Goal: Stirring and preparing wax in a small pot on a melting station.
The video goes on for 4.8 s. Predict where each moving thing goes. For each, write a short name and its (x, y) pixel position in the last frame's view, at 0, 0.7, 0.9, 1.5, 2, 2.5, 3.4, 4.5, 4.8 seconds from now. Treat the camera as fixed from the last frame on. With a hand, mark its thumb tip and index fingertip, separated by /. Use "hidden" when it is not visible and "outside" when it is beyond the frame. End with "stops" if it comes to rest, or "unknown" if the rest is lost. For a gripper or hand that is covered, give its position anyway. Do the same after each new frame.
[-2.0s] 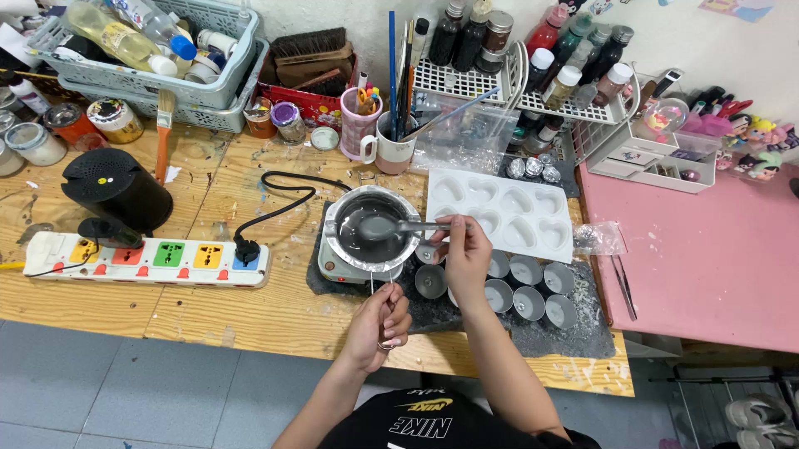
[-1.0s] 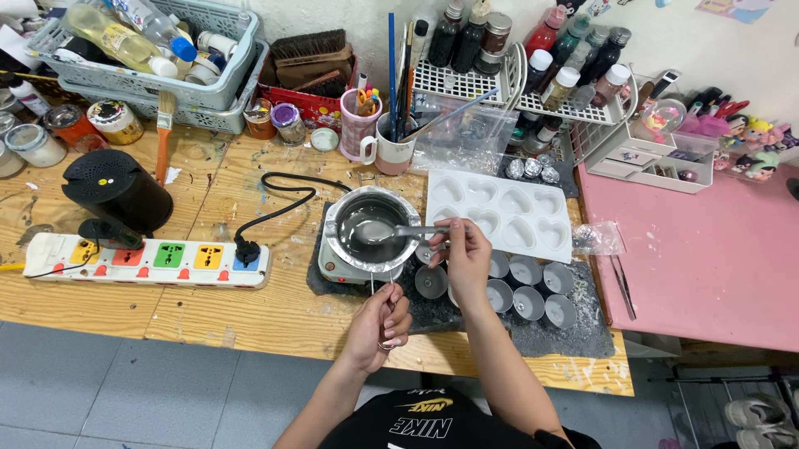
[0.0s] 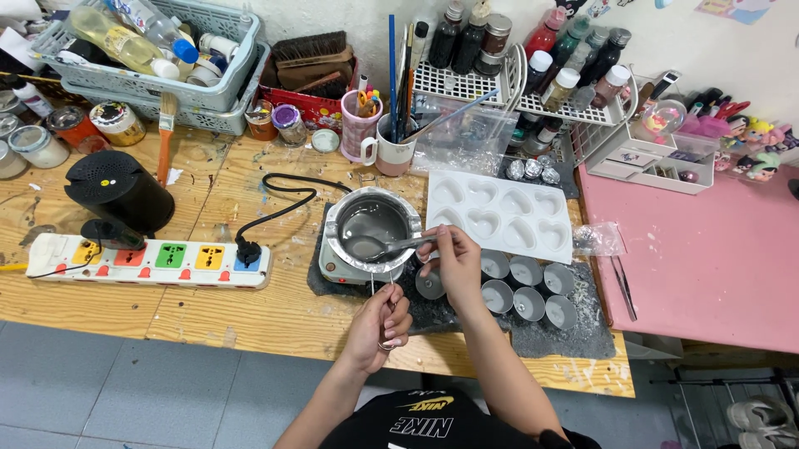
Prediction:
metal spoon: (401, 246) (399, 243) (402, 244) (401, 240) (401, 228) (403, 230) (405, 243) (402, 243) (390, 243)
right hand: (442, 227)/(425, 234) (430, 239)/(421, 240) (442, 225)/(425, 232) (431, 240)/(423, 241) (450, 221)/(433, 224) (431, 230)/(424, 233) (430, 232)/(418, 237) (433, 232)/(423, 236) (436, 223)/(421, 233)

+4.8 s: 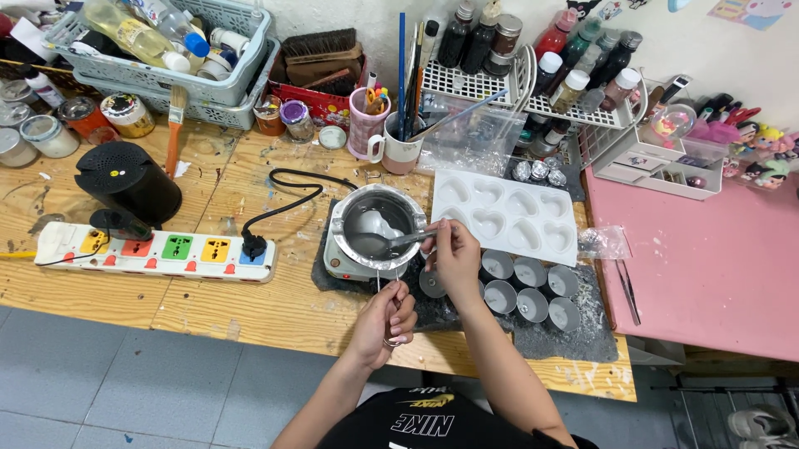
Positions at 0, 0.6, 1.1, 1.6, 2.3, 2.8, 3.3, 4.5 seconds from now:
metal spoon: (396, 241) (409, 230) (396, 237) (399, 241) (390, 232) (410, 222) (409, 212) (395, 231)
right hand: (442, 221)/(427, 231) (442, 238)/(435, 237) (410, 250)/(411, 245) (412, 254)/(412, 248) (399, 241)/(402, 238) (446, 208)/(433, 217) (439, 189)/(431, 200) (405, 242)/(405, 234)

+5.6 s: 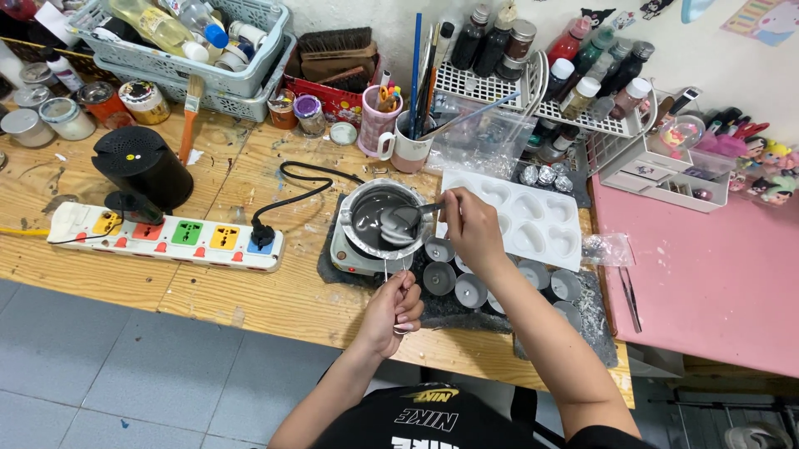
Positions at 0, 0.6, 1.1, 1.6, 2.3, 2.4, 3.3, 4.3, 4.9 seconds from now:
metal spoon: (421, 210) (420, 207) (420, 207) (418, 210) (421, 215) (421, 215) (407, 226) (408, 207) (401, 227)
right hand: (447, 195)/(443, 201) (436, 196)/(437, 195) (434, 201)/(436, 200) (426, 210)/(430, 205) (464, 228)/(456, 220) (467, 229)/(459, 221) (420, 231)/(418, 226) (428, 220)/(427, 216) (419, 229)/(416, 229)

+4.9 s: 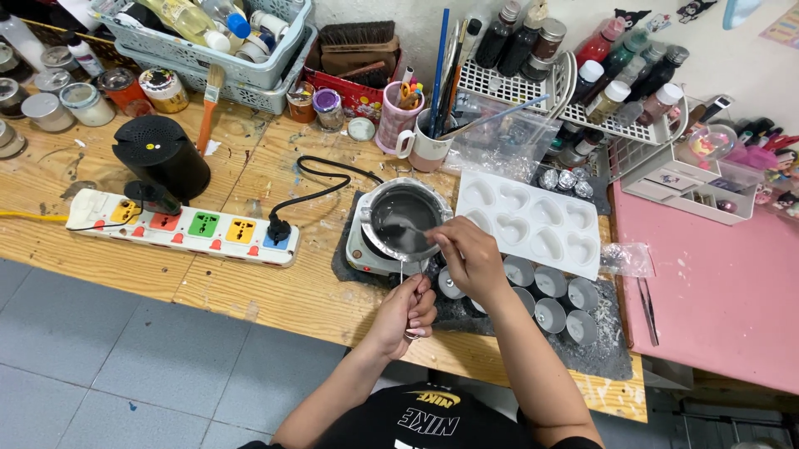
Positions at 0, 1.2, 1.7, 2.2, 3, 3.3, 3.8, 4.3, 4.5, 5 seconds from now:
metal spoon: (417, 232) (431, 222) (415, 229) (411, 226) (424, 231) (421, 221) (414, 218) (419, 237) (427, 225) (411, 230)

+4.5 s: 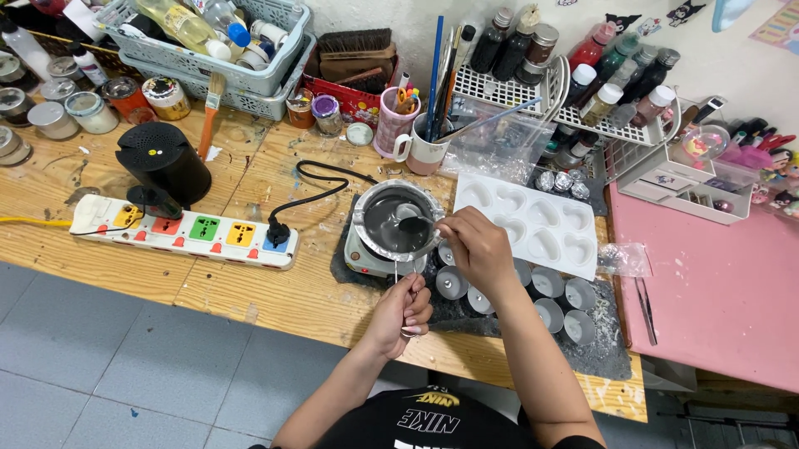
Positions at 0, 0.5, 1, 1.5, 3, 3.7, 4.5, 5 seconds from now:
metal spoon: (426, 224) (411, 230) (410, 214) (426, 217) (436, 222) (439, 235) (426, 225) (424, 229)
right hand: (440, 227)/(441, 224) (435, 223)/(430, 225) (428, 223)/(426, 221) (453, 219)/(448, 221) (459, 216)/(451, 220) (479, 232)/(466, 234) (477, 208)/(458, 216) (460, 226)/(452, 228)

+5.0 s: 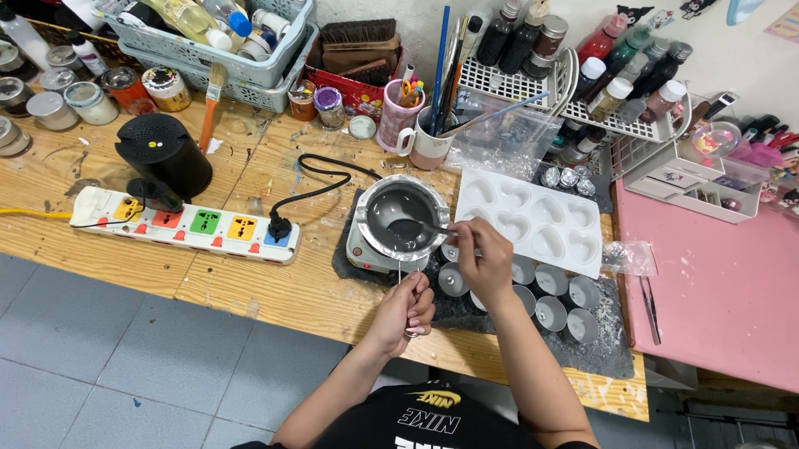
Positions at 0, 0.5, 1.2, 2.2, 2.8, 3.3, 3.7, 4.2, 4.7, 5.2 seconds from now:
metal spoon: (426, 227) (439, 214) (433, 232) (432, 233) (443, 207) (438, 220) (430, 213) (405, 197) (391, 216) (428, 205)
left hand: (416, 273)/(417, 292) (416, 273)/(417, 292) (416, 272)/(417, 291) (416, 272)/(417, 291) (415, 273)/(418, 292) (415, 273)/(417, 292) (418, 269)/(421, 285) (419, 270)/(420, 285) (402, 266)/(399, 282) (386, 265)/(380, 279)
right hand: (462, 224)/(454, 226) (489, 208)/(472, 213) (467, 217)/(453, 225) (464, 219)/(452, 226) (479, 217)/(467, 215) (464, 221)/(460, 222) (439, 216)/(443, 217) (414, 189)/(420, 191) (403, 221)/(404, 215) (445, 222)/(439, 212)

